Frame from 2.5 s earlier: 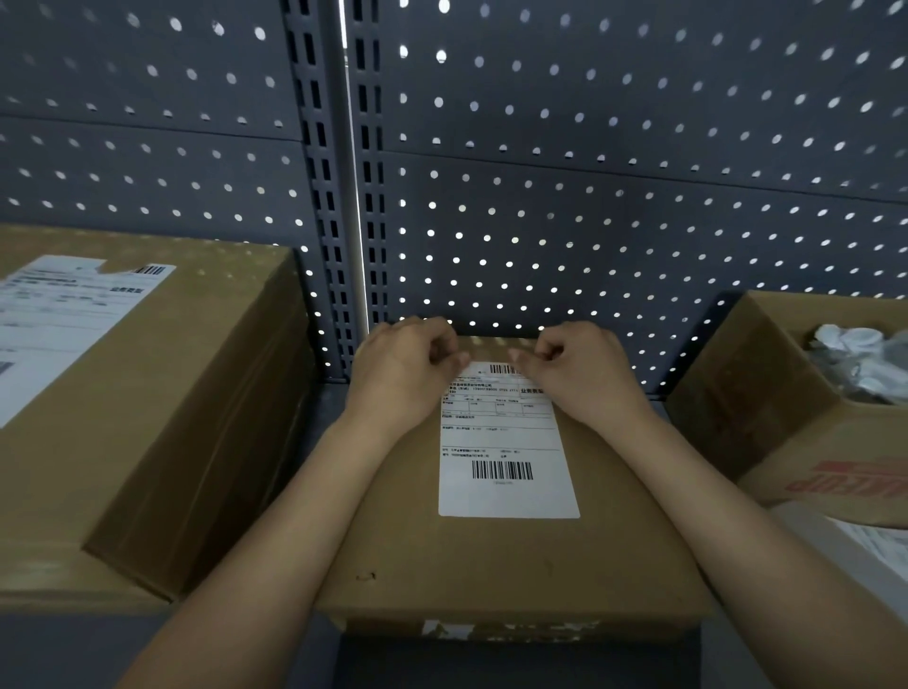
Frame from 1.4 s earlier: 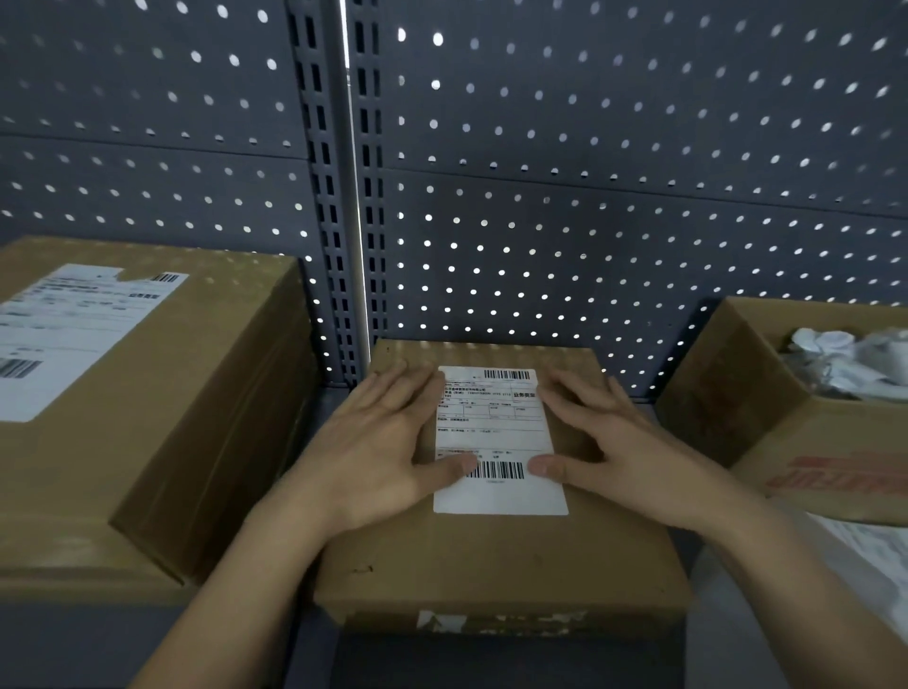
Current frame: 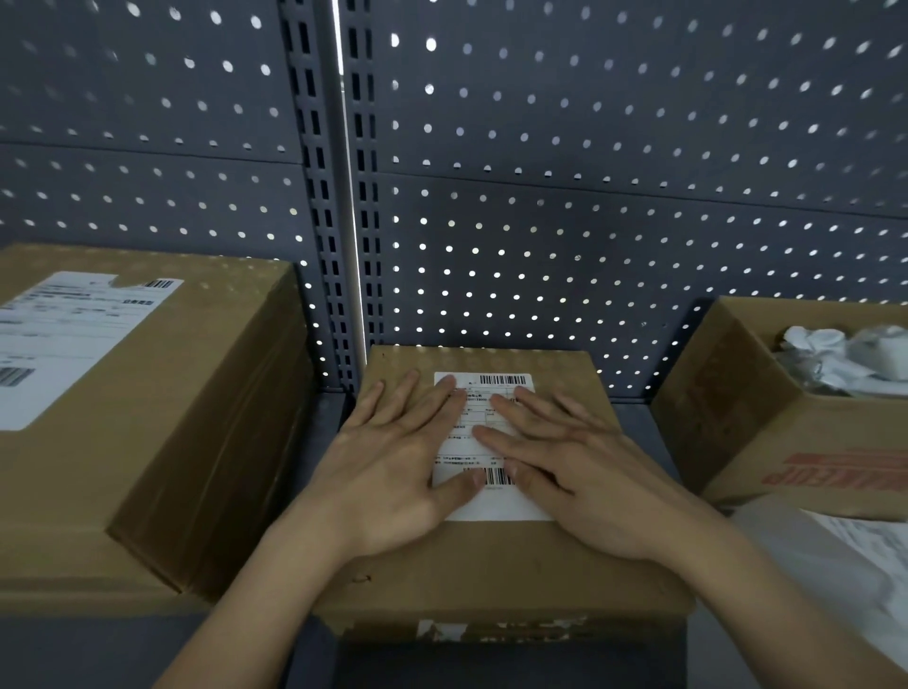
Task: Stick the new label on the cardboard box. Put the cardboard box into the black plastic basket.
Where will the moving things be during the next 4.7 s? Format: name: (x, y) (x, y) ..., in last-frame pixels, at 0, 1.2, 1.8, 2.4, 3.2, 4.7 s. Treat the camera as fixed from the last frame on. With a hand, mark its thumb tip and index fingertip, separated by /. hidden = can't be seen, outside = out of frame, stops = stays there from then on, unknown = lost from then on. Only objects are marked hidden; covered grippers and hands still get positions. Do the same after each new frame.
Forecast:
flat brown cardboard box: (497, 494) (540, 557) outside outside outside outside
new white shipping label: (490, 445) (547, 502) outside outside outside outside
left hand: (486, 472)/(467, 378) (433, 497)/(429, 453) outside outside outside outside
right hand: (508, 460)/(469, 421) (695, 510)/(670, 480) outside unknown

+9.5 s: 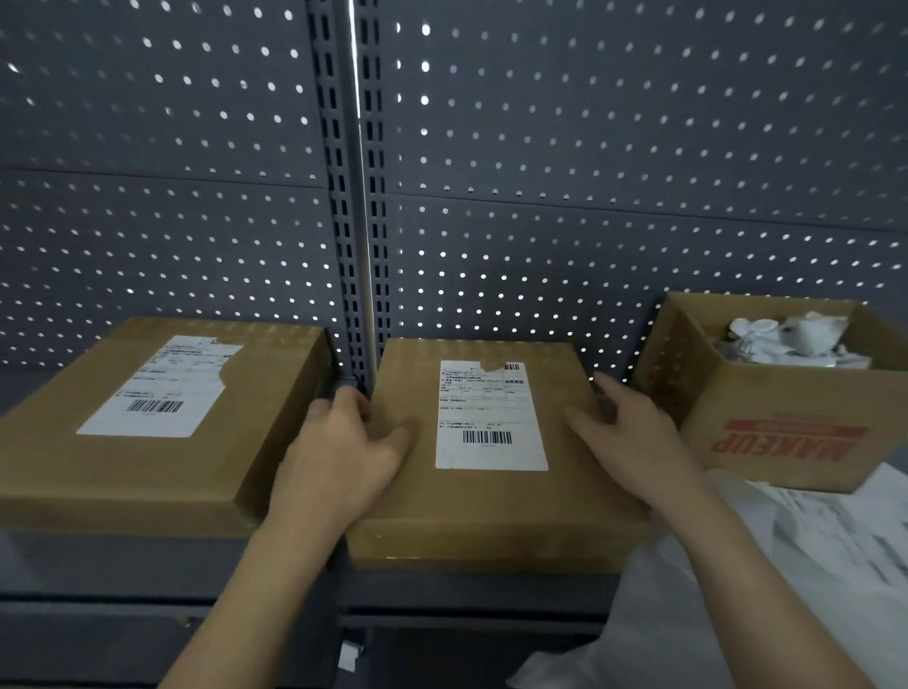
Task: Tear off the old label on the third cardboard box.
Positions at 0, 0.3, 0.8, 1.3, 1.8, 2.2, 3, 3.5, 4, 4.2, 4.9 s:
left hand: (416, 419)/(375, 406) (438, 368)/(435, 357) (451, 374)/(443, 357) stops
right hand: (569, 404)/(563, 389) (530, 357)/(517, 362) (511, 349)/(503, 356) (516, 348)/(504, 357) (522, 358)/(504, 361) (523, 358)/(503, 362) (528, 357)/(510, 362) (529, 358)/(498, 356) (532, 360)/(506, 360) (530, 357)/(492, 355) (522, 348)/(509, 357)

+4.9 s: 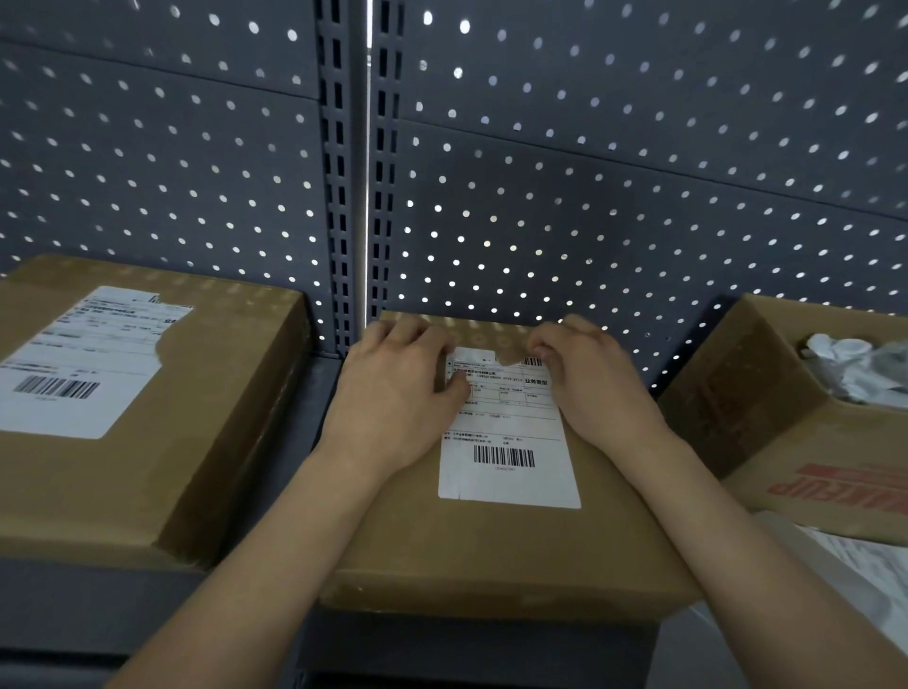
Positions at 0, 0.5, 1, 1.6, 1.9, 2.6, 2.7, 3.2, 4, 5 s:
right hand: (550, 344)/(533, 352) (551, 340)/(540, 351) (566, 334)/(551, 342) (559, 340)/(548, 349) (534, 351)/(528, 356) (540, 346)/(536, 354) (536, 348)/(528, 340) (529, 354)/(527, 365) (539, 358)/(532, 324) (566, 342)/(549, 355)

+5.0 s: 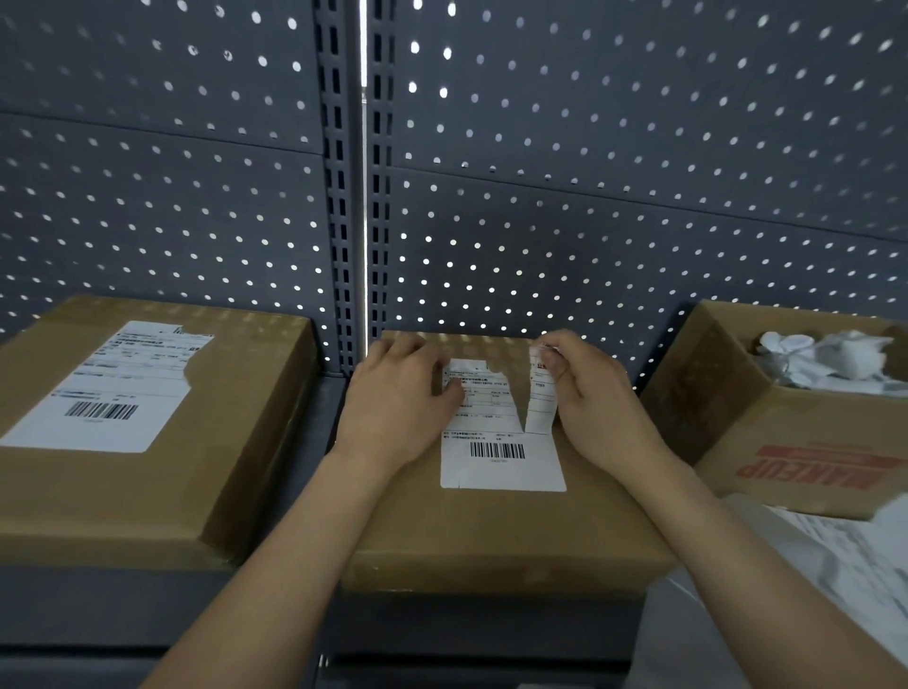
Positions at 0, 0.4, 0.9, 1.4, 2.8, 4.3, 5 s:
old torn shipping label: (499, 426) (500, 428) (496, 428) (494, 430) (492, 428) (488, 425) (481, 428)
crumpled white label scrap: (541, 389) (549, 408) (552, 423) (546, 391) (583, 452) hidden (541, 428)
left hand: (458, 379)/(446, 355) (453, 385)/(452, 366) (441, 393)/(442, 350) stops
right hand: (546, 349)/(532, 362) (530, 430)/(535, 342) (540, 420)/(539, 422) (574, 400)/(545, 385) (558, 453)/(554, 461) (543, 455)/(542, 467) (503, 424)/(510, 442)

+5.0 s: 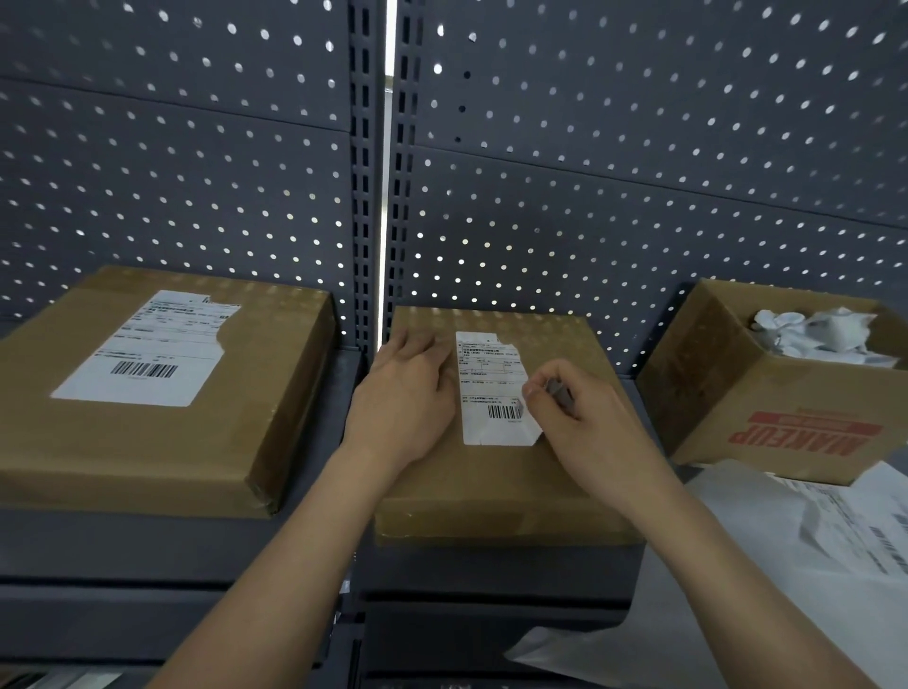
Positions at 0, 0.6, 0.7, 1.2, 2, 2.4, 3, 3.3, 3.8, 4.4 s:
crumpled white label scrap: (555, 388) (541, 375) (542, 372) (550, 378) (567, 358) (572, 367) (542, 339) (535, 339) hidden hidden
left hand: (452, 360)/(452, 329) (446, 360)/(453, 326) (444, 361)/(450, 324) (432, 365)/(442, 327) stops
right hand: (519, 384)/(526, 400) (502, 368)/(528, 374) (508, 364)/(532, 372) (520, 371)/(541, 379) (576, 342)/(582, 292) (549, 334)/(546, 354) (525, 342)/(511, 342) (520, 338)/(510, 344) (536, 353)/(519, 352) (528, 343)/(510, 325)

